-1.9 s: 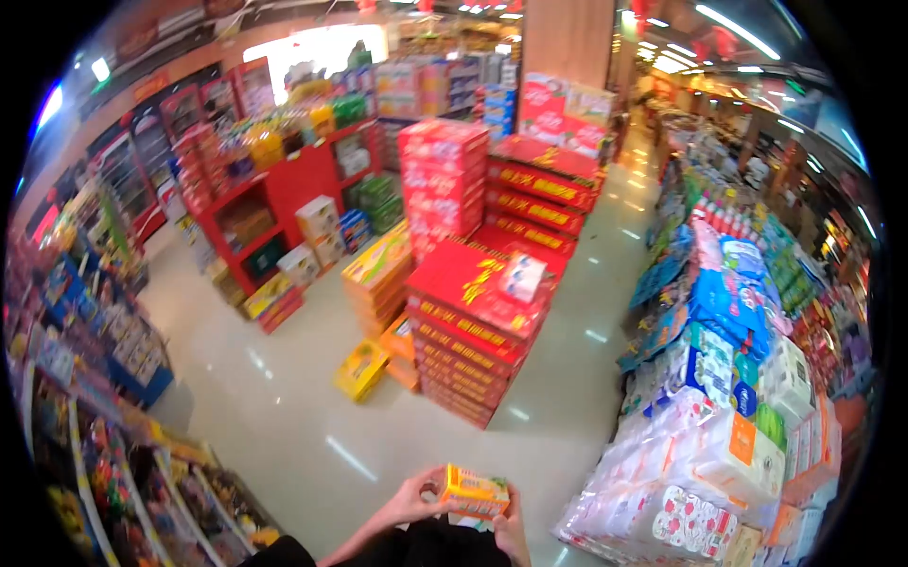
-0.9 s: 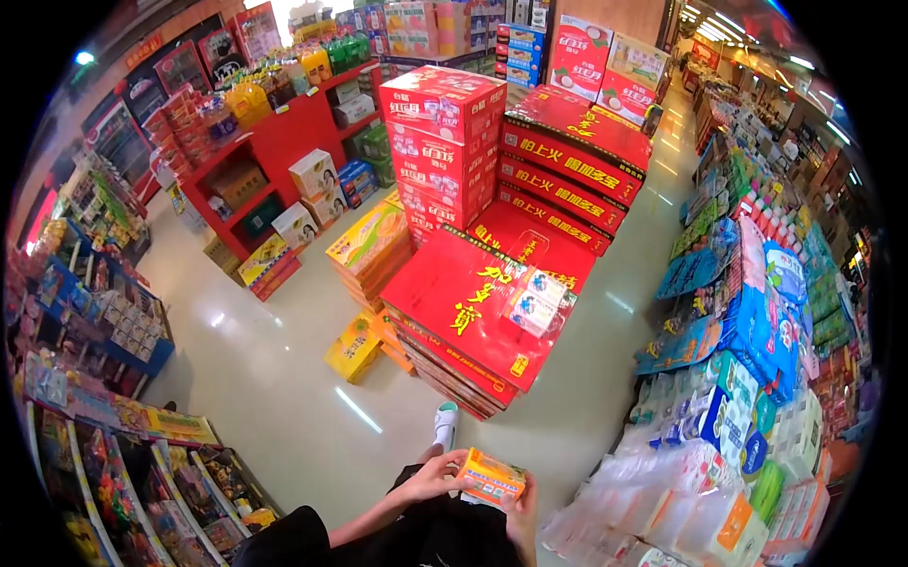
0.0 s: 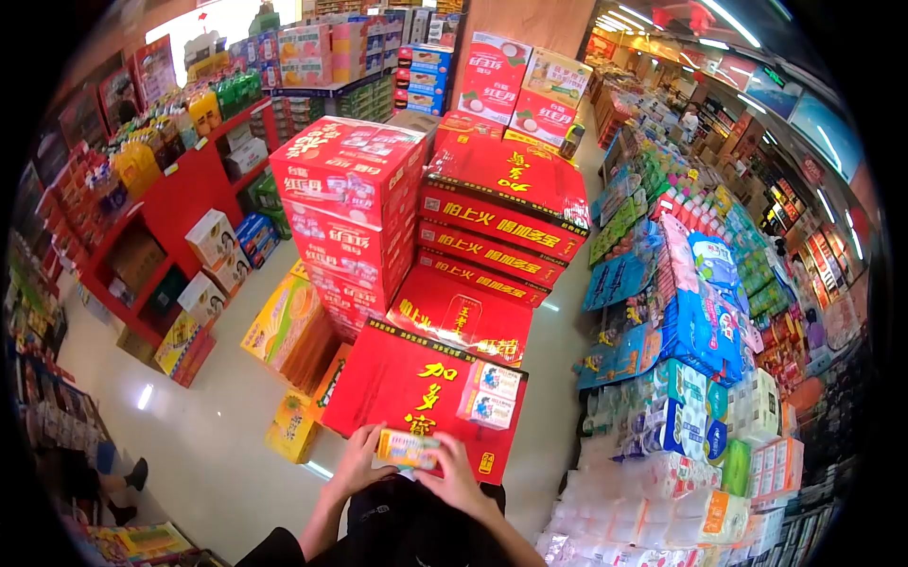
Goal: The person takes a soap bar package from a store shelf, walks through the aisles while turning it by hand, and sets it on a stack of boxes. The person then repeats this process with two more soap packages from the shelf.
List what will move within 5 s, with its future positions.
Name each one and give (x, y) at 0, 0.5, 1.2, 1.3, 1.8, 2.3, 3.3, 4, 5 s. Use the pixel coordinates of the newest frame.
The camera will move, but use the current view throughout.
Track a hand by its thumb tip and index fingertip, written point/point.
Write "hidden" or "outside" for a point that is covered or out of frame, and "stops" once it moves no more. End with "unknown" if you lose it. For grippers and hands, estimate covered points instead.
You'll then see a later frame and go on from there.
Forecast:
yellow soap bar package: (409, 449) (410, 445) (422, 403) (422, 399) (430, 379) (433, 365) (448, 359) (470, 357) (464, 362)
left hand: (396, 467)/(382, 422) (394, 460)/(391, 427) (409, 419)/(408, 383) (410, 418)/(403, 382) (421, 392)/(401, 363) (419, 383)/(404, 349) (433, 375)/(420, 342) (461, 382)/(481, 346) (464, 383)/(484, 358)
right hand: (416, 474)/(428, 451) (424, 466)/(425, 449) (482, 417)/(499, 397) (487, 415)/(505, 393) (482, 416)/(500, 394) (484, 420)/(523, 387) (485, 422)/(521, 385) (497, 414)/(524, 379) (495, 402)/(513, 380)

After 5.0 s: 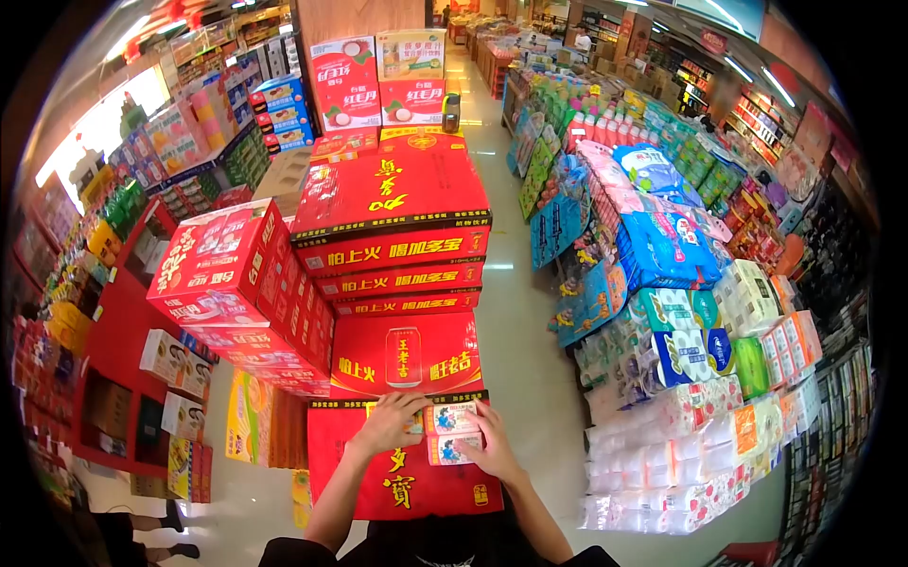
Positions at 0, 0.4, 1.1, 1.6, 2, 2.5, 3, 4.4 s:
left hand: (420, 436)/(428, 403) (420, 436)/(428, 404) (419, 437)/(429, 403) (418, 440)/(426, 404) (410, 441)/(421, 398) (410, 444)/(415, 406) (408, 445)/(420, 400) outside
right hand: (458, 444)/(468, 413) (459, 444)/(469, 414) (458, 444)/(468, 414) (458, 451)/(469, 419) (456, 449)/(469, 414) (456, 471)/(449, 403) (454, 467)/(451, 403) outside

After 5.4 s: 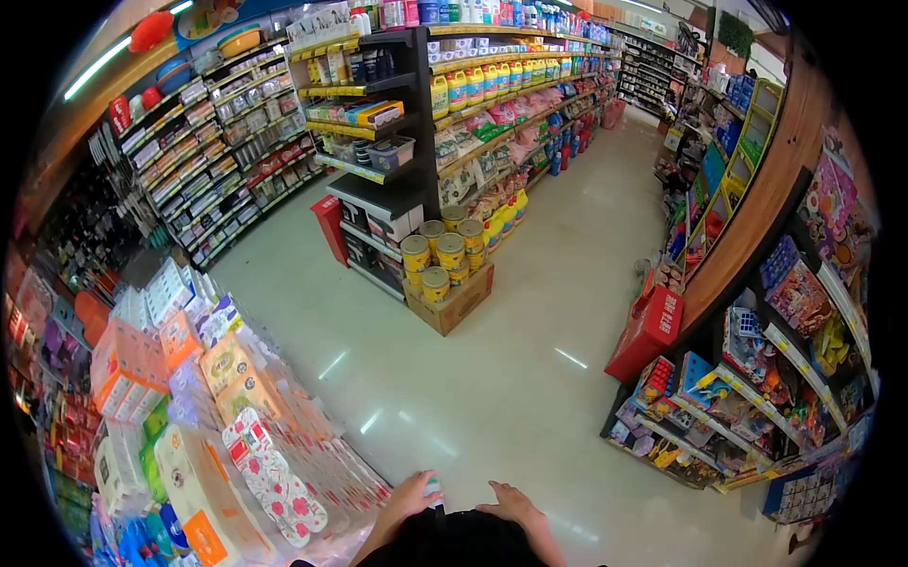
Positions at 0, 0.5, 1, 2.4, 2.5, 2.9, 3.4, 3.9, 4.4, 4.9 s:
left hand: (441, 495)/(433, 474) (407, 465)/(402, 445) (434, 450)/(444, 441) (537, 280)/(546, 280) (547, 266)/(556, 266) (547, 244)/(554, 244) (563, 235)/(566, 235) (602, 208)/(603, 205) (590, 202)/(593, 199) (608, 180)/(609, 183)
right hand: (477, 508)/(493, 482) (446, 479)/(464, 460) (468, 432)/(485, 414) (561, 310)/(569, 309) (567, 293)/(573, 291) (573, 271)/(577, 271) (580, 256)/(583, 255) (606, 224)/(607, 224) (624, 198)/(623, 202) (626, 189)/(624, 193)

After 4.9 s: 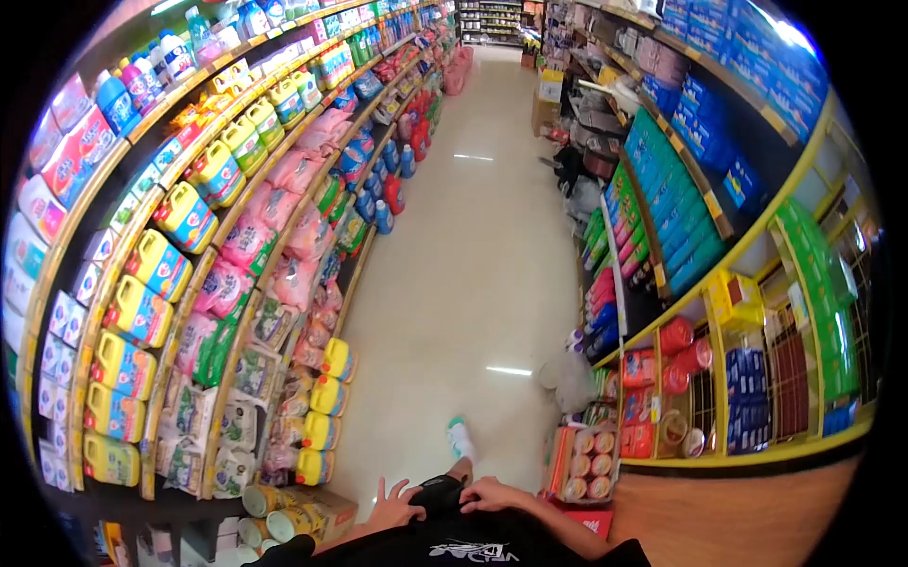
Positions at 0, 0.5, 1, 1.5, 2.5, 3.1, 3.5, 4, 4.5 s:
left hand: (415, 516)/(419, 516) (410, 446)/(415, 445) (411, 337)/(419, 325) (428, 254)/(442, 252) (432, 149)/(441, 146) (432, 121)/(435, 121) (437, 103)/(437, 106) (440, 93)/(441, 96) (438, 79)/(439, 81)
right hand: (463, 513)/(463, 505) (434, 382)/(434, 382) (423, 319)/(413, 329) (435, 248)/(429, 243) (455, 146)/(449, 153) (453, 128)/(450, 132) (462, 82)/(456, 82) (480, 77)/(476, 78) (467, 53)/(459, 57)

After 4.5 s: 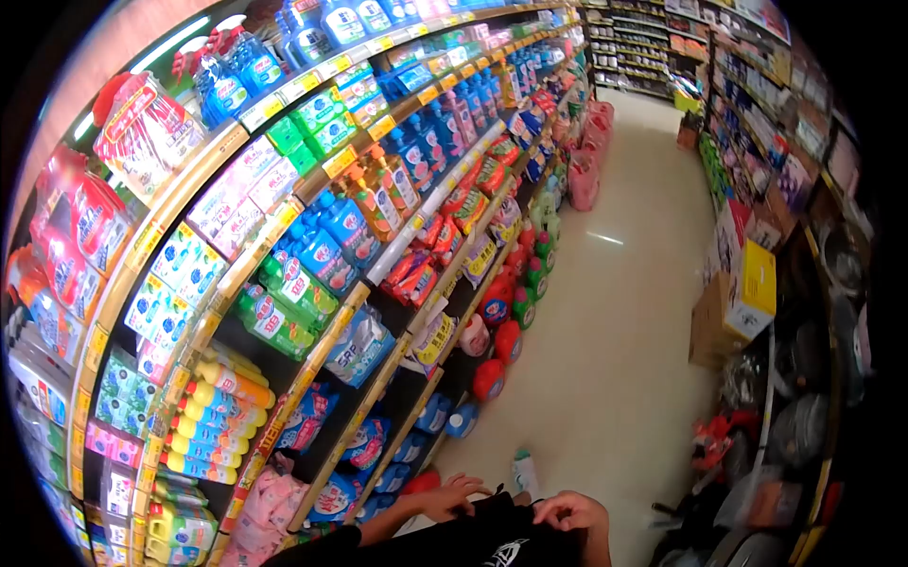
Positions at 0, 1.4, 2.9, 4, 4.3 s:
left hand: (462, 523)/(468, 518) (543, 275)/(537, 273) (528, 163)/(524, 165) (505, 39)/(496, 28) (504, 41)/(498, 31)
right hand: (565, 530)/(535, 522) (610, 230)/(599, 229) (556, 139)/(551, 141) (510, 37)/(499, 29) (510, 37)/(505, 30)

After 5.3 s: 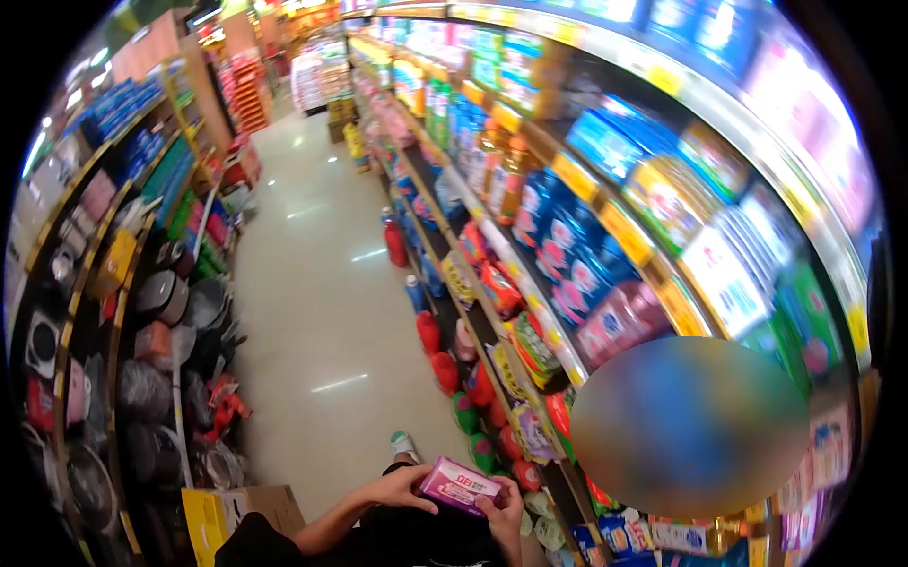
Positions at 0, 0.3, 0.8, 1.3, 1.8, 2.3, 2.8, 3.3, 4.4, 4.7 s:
purple and white soap bar package: (461, 488) (402, 425) (340, 357) (314, 271) (312, 218) (303, 201) (281, 179) (277, 166) (272, 131) (257, 124)
left hand: (438, 510)/(447, 478) (370, 429)/(362, 377) (308, 353)/(303, 325) (279, 256)/(271, 243) (284, 190)/(276, 184) (274, 180)/(273, 179) (255, 171)/(256, 170) (253, 159)/(254, 159) (256, 124)/(256, 123) (242, 117)/(241, 116)
right hand: (477, 499)/(493, 479) (410, 424)/(422, 401) (329, 362)/(349, 320) (304, 261)/(316, 243) (309, 206)/(314, 205) (296, 187)/(305, 183) (270, 160)/(277, 153) (266, 151)/(273, 145) (265, 116)/(273, 112) (252, 114)/(259, 106)

